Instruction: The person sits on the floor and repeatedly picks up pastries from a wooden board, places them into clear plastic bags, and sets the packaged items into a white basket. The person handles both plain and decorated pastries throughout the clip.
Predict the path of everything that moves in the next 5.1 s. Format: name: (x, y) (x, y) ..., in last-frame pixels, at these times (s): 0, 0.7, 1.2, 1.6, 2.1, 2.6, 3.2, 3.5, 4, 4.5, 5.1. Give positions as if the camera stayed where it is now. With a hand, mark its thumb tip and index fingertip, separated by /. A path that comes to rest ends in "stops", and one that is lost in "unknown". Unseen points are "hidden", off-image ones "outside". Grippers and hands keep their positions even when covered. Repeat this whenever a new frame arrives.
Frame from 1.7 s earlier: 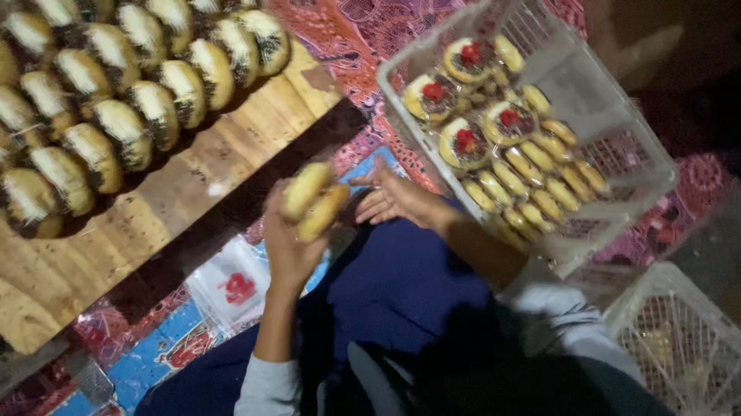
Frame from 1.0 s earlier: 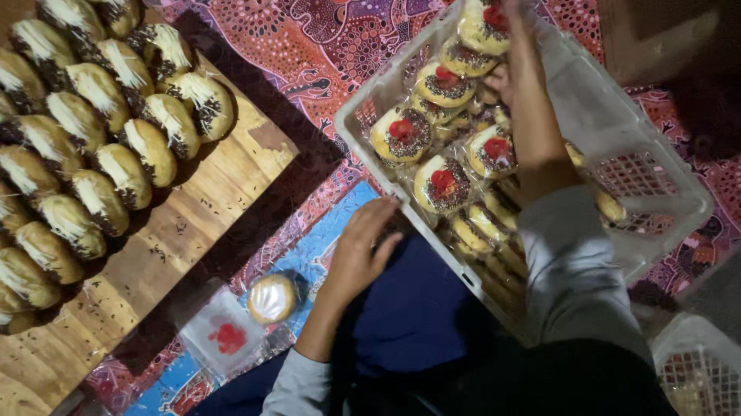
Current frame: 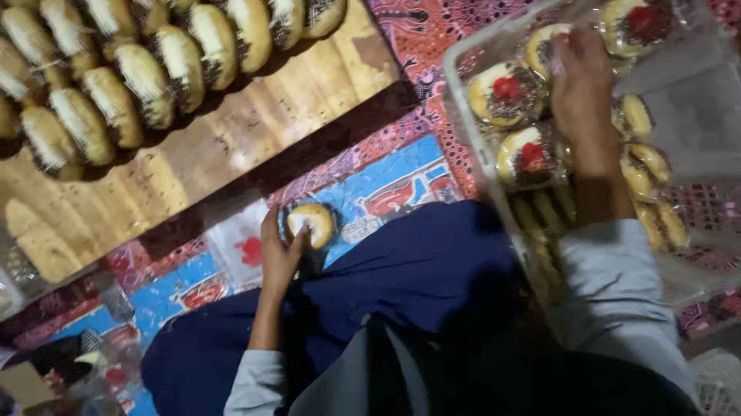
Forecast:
wrapped sprinkle donut: (310, 225) (300, 225) (258, 247) (414, 193) (648, 100) hidden hidden hidden hidden hidden hidden
chocolate and cheese donut: (52, 143) (52, 143) (52, 143) (52, 143) (52, 143) (52, 143) (52, 143) (52, 143) (52, 143) (97, 262) (82, 286)
clear plastic bag with red logo: hidden hidden hidden hidden (264, 233) (266, 237) (199, 267) (186, 288) (102, 263) (81, 274) (78, 282)
left hand: (304, 231)/(275, 208) (311, 231)/(305, 236) (266, 248)/(264, 229) (389, 246)/(400, 219) (251, 231)/(232, 214) (239, 231)/(236, 227) (187, 266)/(151, 252) (185, 276)/(168, 273) (72, 276)/(69, 273) (47, 302)/(43, 273) (142, 306)/(74, 328)
right hand: (560, 66)/(562, 40) (308, 216)/(318, 193) (310, 187)/(319, 175) (441, 183)/(422, 173) (659, 103)/(658, 123) (442, 175)/(444, 170) (202, 265)/(197, 255) (175, 286)/(143, 275) (102, 210)/(105, 167) (92, 294)/(93, 215) (105, 306)/(63, 261)

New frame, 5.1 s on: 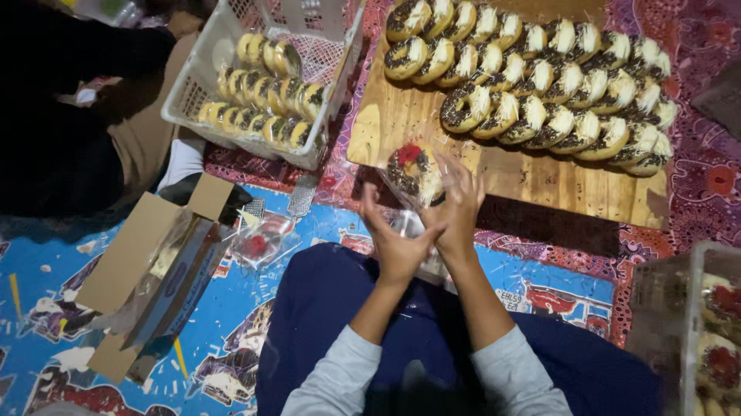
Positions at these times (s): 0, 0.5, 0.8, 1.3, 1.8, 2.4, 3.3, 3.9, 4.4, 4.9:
chocolate and cheese donut: (416, 174) (374, 244) (331, 316) (324, 312) (346, 334) (366, 293) outside outside stops
clear plastic bag with red logo: (411, 170) (367, 247) (329, 311) (321, 309) (345, 330) (366, 294) outside outside stops
clear plastic bag with red logo: hidden hidden (435, 247) (435, 247) (435, 247) (435, 247) (435, 247) (445, 246) (453, 244) (459, 243)
left hand: (427, 219)/(378, 192) (365, 268)/(364, 257) (308, 293)/(312, 287) (305, 310)/(310, 302) (310, 301)/(323, 299) (348, 312)/(346, 322) (515, 253)/(514, 229) (446, 227)/(447, 221) (453, 236)/(456, 225) (471, 251)/(457, 211)
right hand: (404, 197)/(436, 155) (376, 260)/(383, 229) (333, 306)/(336, 299) (375, 279)/(374, 252) (363, 292)/(354, 296) (391, 287)/(394, 284) outside outside outside (475, 246)/(477, 237)

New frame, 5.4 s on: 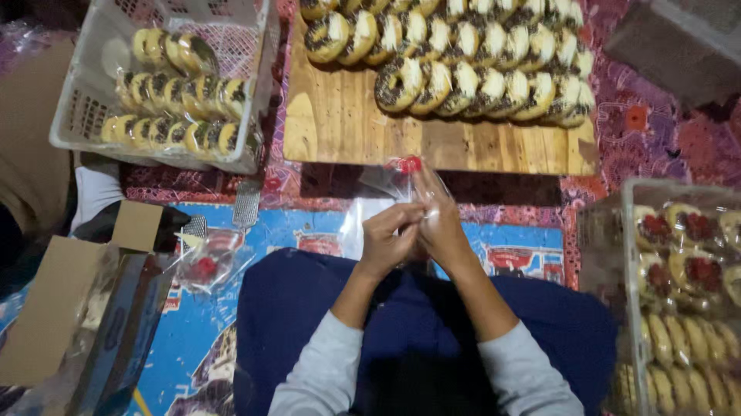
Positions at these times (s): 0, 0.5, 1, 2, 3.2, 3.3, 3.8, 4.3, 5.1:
chocolate and cheese donut: (399, 86) (399, 86) (411, 106) (393, 189) (332, 268) (317, 288) (289, 312) (291, 314) (290, 319)
clear plastic bag with red logo: (403, 183) (355, 188) (309, 172) (379, 173) (322, 268) (315, 288) (287, 307) (284, 310) (283, 315)
left hand: (414, 218)/(418, 213) (350, 170)/(344, 163) (283, 167)/(298, 162) (383, 220)/(351, 205) (325, 292)/(323, 279) (294, 297)/(296, 288) (258, 313)/(268, 302) (257, 307)/(271, 299) (266, 299)/(277, 291)
right hand: (415, 208)/(414, 169) (366, 208)/(356, 198) (402, 130)/(432, 76) (385, 211)/(410, 172) (338, 284)/(331, 261) (326, 294)/(328, 278) (298, 286)/(309, 299) (284, 293)/(284, 285) (278, 309)/(262, 300)

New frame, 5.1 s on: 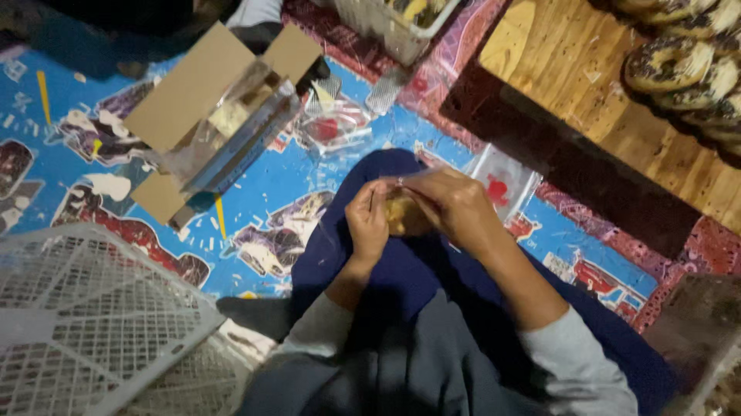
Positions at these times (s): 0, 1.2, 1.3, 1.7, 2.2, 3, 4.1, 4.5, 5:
chocolate and cheese donut: (404, 213) (409, 185) (403, 184) (461, 194) (541, 219) hidden (550, 226) stops
chocolate and cheese donut: (668, 65) (668, 65) (668, 65) (668, 65) (668, 65) (668, 65) (651, 93) (582, 100) (532, 138)
clear plastic bag with red logo: (403, 206) (407, 183) (403, 183) (460, 194) (540, 220) hidden (549, 227) stops
clear plastic bag with red logo: (500, 187) (500, 187) (500, 187) (500, 187) (487, 180) (553, 154) (507, 73) (562, 95) (515, 132)
left hand: (382, 183)/(394, 182) (375, 185)/(379, 193) (372, 191)/(377, 201) (452, 196)/(448, 197) (501, 163)/(507, 157) (538, 124)/(540, 110) (483, 47)/(522, 38) (554, 96)/(574, 89) (529, 204)/(539, 171)
right hand: (415, 196)/(407, 180) (460, 179)/(454, 184) (455, 183)/(455, 192) (486, 184)/(499, 169) (573, 183)/(587, 177) (613, 158)/(633, 147) (627, 117)/(686, 74) (562, 124)/(628, 88) (523, 169)/(549, 125)

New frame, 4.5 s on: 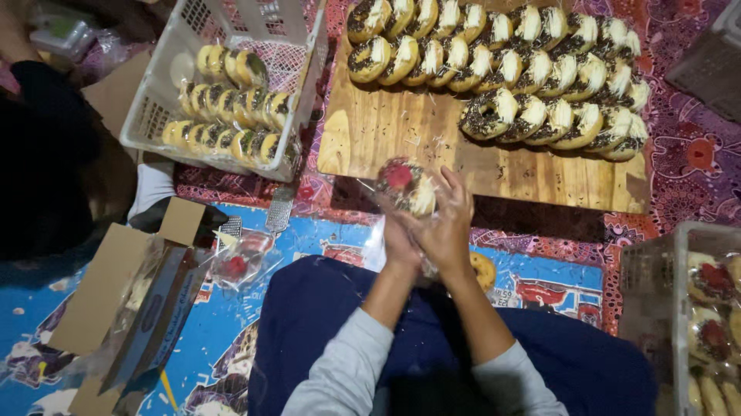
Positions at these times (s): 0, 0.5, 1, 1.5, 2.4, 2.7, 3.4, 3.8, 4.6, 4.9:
chocolate and cheese donut: (408, 190) (372, 243) (307, 337) (300, 342) (326, 322) (322, 328) (449, 262) (474, 266) stops
clear plastic bag with red logo: (401, 185) (368, 238) (310, 323) (304, 328) (328, 315) (324, 323) (449, 262) (472, 267) stops
clear plastic bag with red logo: (418, 251) (418, 251) (418, 251) (418, 251) (418, 251) (418, 251) (418, 251) (412, 245) (417, 213) (432, 161)
left hand: (386, 194)/(409, 176) (395, 297)/(382, 270) (279, 315)/(284, 302) (279, 319)/(291, 312) (286, 326)/(272, 312) (293, 309)/(302, 305) (416, 257)/(408, 254) (411, 233)/(409, 216) (419, 235)/(420, 220) (413, 194)/(428, 174)
right hand: (394, 219)/(429, 173) (381, 266)/(391, 220) (303, 329)/(335, 316) (300, 323)/(303, 319) (338, 322)/(337, 309) (342, 288)/(329, 295) (460, 251)/(466, 243) (481, 249)/(504, 233) (434, 223)/(435, 195) (428, 191)/(428, 170)

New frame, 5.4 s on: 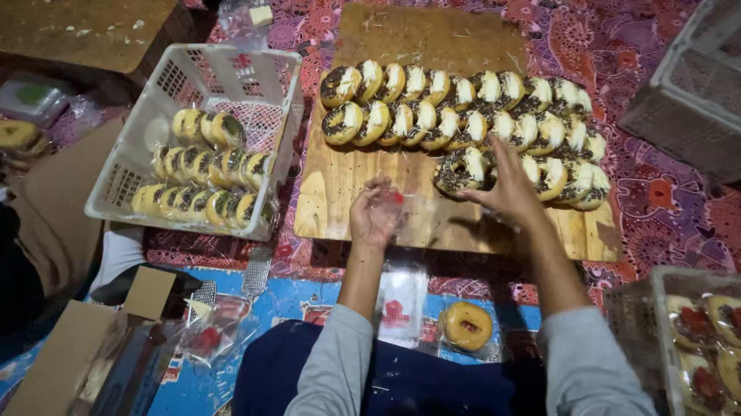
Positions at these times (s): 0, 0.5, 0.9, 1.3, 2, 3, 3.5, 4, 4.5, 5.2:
chocolate and cheese donut: (462, 172) (433, 239) (389, 241) (376, 249) (290, 395) (300, 402) (280, 391) (285, 383) (301, 392) (428, 344)
clear plastic bag with red logo: (394, 208) (361, 214) (377, 231) (366, 251) (283, 397) (293, 403) (276, 394) (282, 390) (298, 397) (427, 347)
left hand: (377, 190)/(377, 183) (346, 205)/(357, 194) (339, 228)/(374, 204) (402, 300)/(396, 292) (248, 396)/(255, 385) (230, 405)/(241, 380) outside outside outside (392, 369)/(387, 372)
right hand: (455, 195)/(486, 134) (428, 262)/(447, 213) (395, 271)/(415, 223) (397, 289)/(400, 248) (295, 389)/(301, 382) (309, 392)/(301, 371) (304, 367)/(305, 374) (321, 377)/(332, 388) (330, 382)/(330, 377) (436, 332)/(431, 325)

